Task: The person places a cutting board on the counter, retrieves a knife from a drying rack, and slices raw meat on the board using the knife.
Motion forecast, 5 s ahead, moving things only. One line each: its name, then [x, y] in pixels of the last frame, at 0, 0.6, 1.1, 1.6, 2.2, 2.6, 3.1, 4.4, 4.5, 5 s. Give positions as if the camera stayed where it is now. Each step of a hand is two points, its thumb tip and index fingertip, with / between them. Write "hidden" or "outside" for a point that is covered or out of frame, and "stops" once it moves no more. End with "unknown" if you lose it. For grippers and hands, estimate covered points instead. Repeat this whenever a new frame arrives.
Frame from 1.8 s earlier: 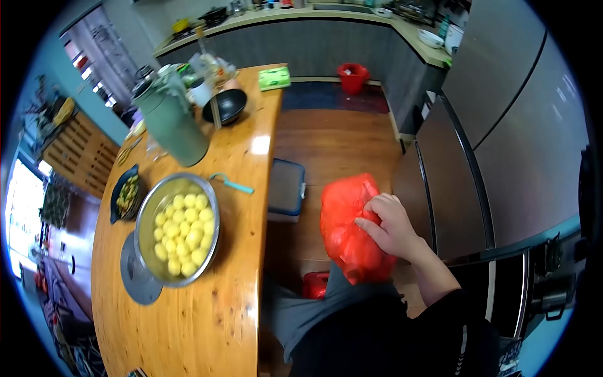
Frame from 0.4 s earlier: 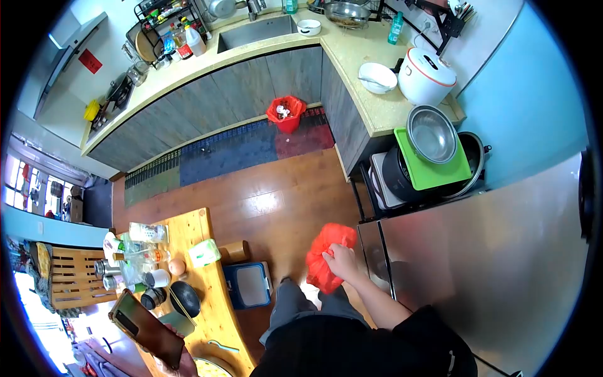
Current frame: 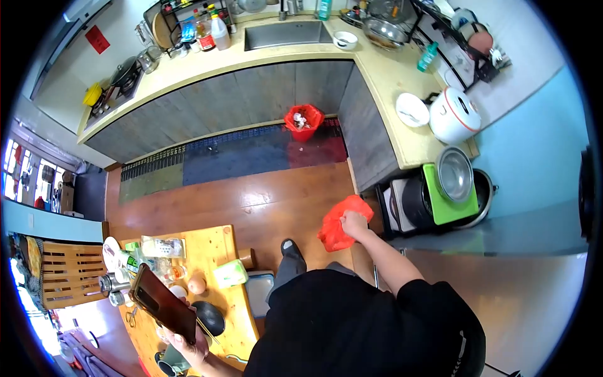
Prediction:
red plastic bag: [341, 223] [284, 153] [275, 140] stops
black smartphone: [164, 304] [146, 203] [140, 126] [103, 114] [99, 110] [112, 112] [119, 112] [133, 97] [139, 94] [132, 93]
round wooden cutting board: [162, 31] [162, 31] [162, 31] [162, 31] [165, 30] [164, 31] [150, 44] [178, 69] stops
left hand: [178, 336]/[164, 301] [150, 215]/[143, 214] [142, 128]/[137, 134] [100, 110]/[102, 119] [99, 107]/[97, 115] [110, 113]/[106, 114] [115, 114]/[114, 112] [127, 99]/[128, 96] [133, 96]/[134, 93] [124, 96]/[128, 89]
right hand: [341, 218]/[344, 220] [282, 117]/[284, 119] [281, 149]/[284, 153] [213, 92]/[221, 91] [156, 21]/[163, 17] [155, 20]/[160, 9] [146, 28]/[147, 19] [171, 85]/[172, 81] [169, 94]/[172, 90] [170, 84]/[174, 85]

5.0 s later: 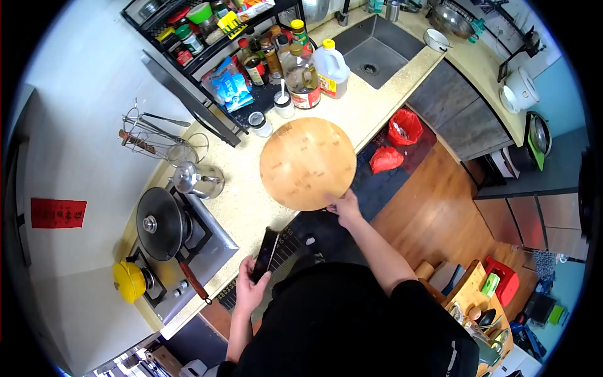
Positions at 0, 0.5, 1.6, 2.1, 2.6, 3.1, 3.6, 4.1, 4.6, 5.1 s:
black smartphone: [265, 254] [236, 269] [277, 167] stops
round wooden cutting board: [307, 164] [314, 191] [304, 174] stops
white plate: outside outside outside outside outside [381, 362] [348, 260] [252, 243] [251, 235] [251, 235]
slab of raw pork: outside outside outside outside outside [381, 362] [347, 257] [248, 239] [250, 232] [250, 232]
left hand: [268, 274]/[252, 256] [243, 289]/[225, 274] [288, 184]/[272, 177] [337, 284]/[339, 281] [410, 292]/[406, 287] [383, 302]/[379, 300] [306, 271]/[305, 259] [252, 291]/[249, 283] [283, 299]/[285, 295] [396, 240]/[392, 235]
right hand: [328, 194]/[332, 190] [332, 227]/[320, 217] [361, 334]/[363, 330] [375, 343]/[374, 340] [365, 372]/[364, 370] [361, 370]/[368, 368] [371, 274]/[376, 260] [276, 245]/[274, 235] [315, 252]/[317, 250] [460, 292]/[457, 283]

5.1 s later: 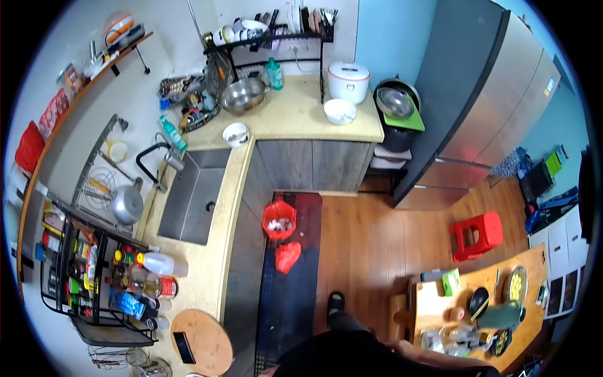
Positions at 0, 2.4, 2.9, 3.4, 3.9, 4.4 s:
black kitchen knife: [305, 19] [250, 3] [238, 39] [215, 305] [207, 331] [221, 335]
left hand: [277, 363]/[276, 358] [278, 165]/[272, 170] [303, 263]/[298, 268] [278, 338]/[272, 340] [216, 366]/[208, 369] [191, 357]/[178, 354]
right hand: [385, 354]/[378, 348] outside [254, 68]/[257, 69] [252, 275]/[254, 271] [241, 321]/[244, 316] [252, 341]/[256, 341]

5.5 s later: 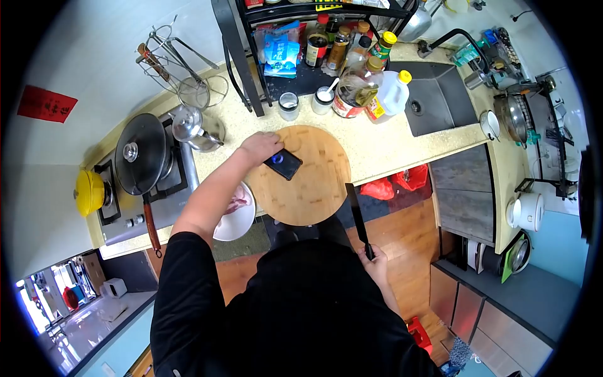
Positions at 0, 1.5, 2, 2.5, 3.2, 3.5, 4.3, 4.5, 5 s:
black smartphone: [280, 161] [265, 155] stops
slab of raw pork: [235, 201] [235, 201] [227, 198] [221, 207] [311, 172] [320, 172] stops
black kitchen knife: [358, 218] [338, 198] [329, 196] [341, 195] [366, 187] [343, 186] [319, 186] [315, 188] [329, 183]
left hand: [263, 159]/[278, 147] [199, 201]/[193, 193] [215, 202]/[202, 200] [204, 208]/[202, 207] [289, 166]/[296, 161] [313, 187]/[312, 183] [300, 198]/[297, 184] [300, 199]/[294, 185] [314, 196]/[301, 172]
right hand: [359, 250]/[361, 253] [350, 229]/[353, 230] [342, 226]/[345, 228] [345, 228]/[348, 230] [361, 222]/[363, 225] [345, 220]/[345, 223] [340, 212]/[344, 207] [337, 213]/[341, 210] [349, 207]/[350, 201]

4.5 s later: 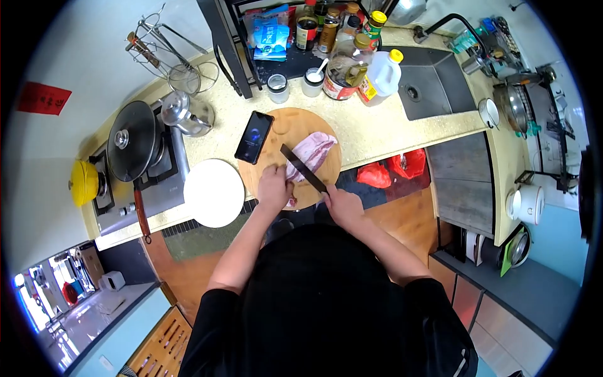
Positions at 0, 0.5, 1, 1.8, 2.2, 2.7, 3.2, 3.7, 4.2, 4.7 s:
black kitchen knife: [304, 170] [319, 165] [334, 158] [309, 175] [294, 165] [310, 178] [314, 183] [304, 174] [312, 176] [309, 179]
small cut piece of pork: hidden hidden hidden hidden hidden hidden [289, 181] [285, 198] [293, 176] [291, 175]
left hand: [289, 182]/[283, 168] [304, 178]/[290, 154] [322, 169]/[304, 146] [301, 188]/[288, 175] [295, 184]/[291, 180] [295, 184]/[291, 178] [292, 185]/[285, 179] [289, 193]/[282, 190] [289, 173]/[280, 166] [295, 197]/[294, 185]
right hand: [327, 196]/[331, 193] [339, 190]/[340, 184] [351, 183]/[353, 179] [335, 195]/[333, 188] [317, 185]/[316, 178] [334, 199]/[332, 193] [339, 203]/[338, 197] [327, 198]/[326, 193] [336, 202]/[336, 198] [325, 203]/[330, 200]

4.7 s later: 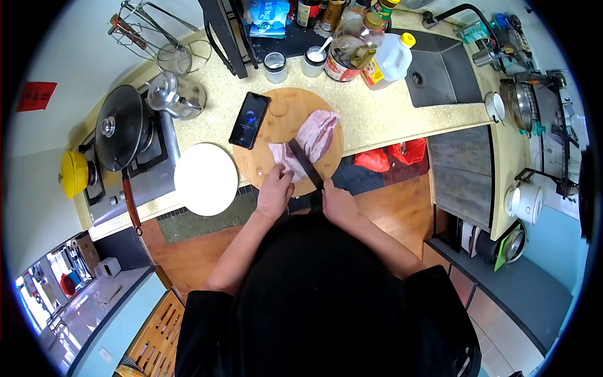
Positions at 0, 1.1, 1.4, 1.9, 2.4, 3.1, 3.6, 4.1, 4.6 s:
black kitchen knife: [307, 165] [297, 163] [289, 156] [309, 177] [308, 177] [294, 170] [297, 170] [308, 177] [338, 174]
small cut piece of pork: [287, 161] [287, 164] [286, 161] [285, 164] [285, 177] [282, 173] [281, 171] [282, 175] [292, 170]
left hand: [291, 185]/[291, 171] [283, 167]/[283, 163] [282, 168]/[282, 163] [278, 170]/[278, 162] [280, 183]/[283, 173] [279, 184]/[281, 177] [282, 182]/[285, 175] [276, 180]/[278, 169] [286, 172]/[282, 158]
right hand: [324, 192]/[329, 189] [316, 195]/[317, 189] [306, 184]/[307, 178] [332, 205]/[331, 197] [333, 207]/[333, 199] [317, 199]/[317, 193] [319, 195]/[319, 185] [330, 202]/[333, 196] [344, 200]/[350, 195]

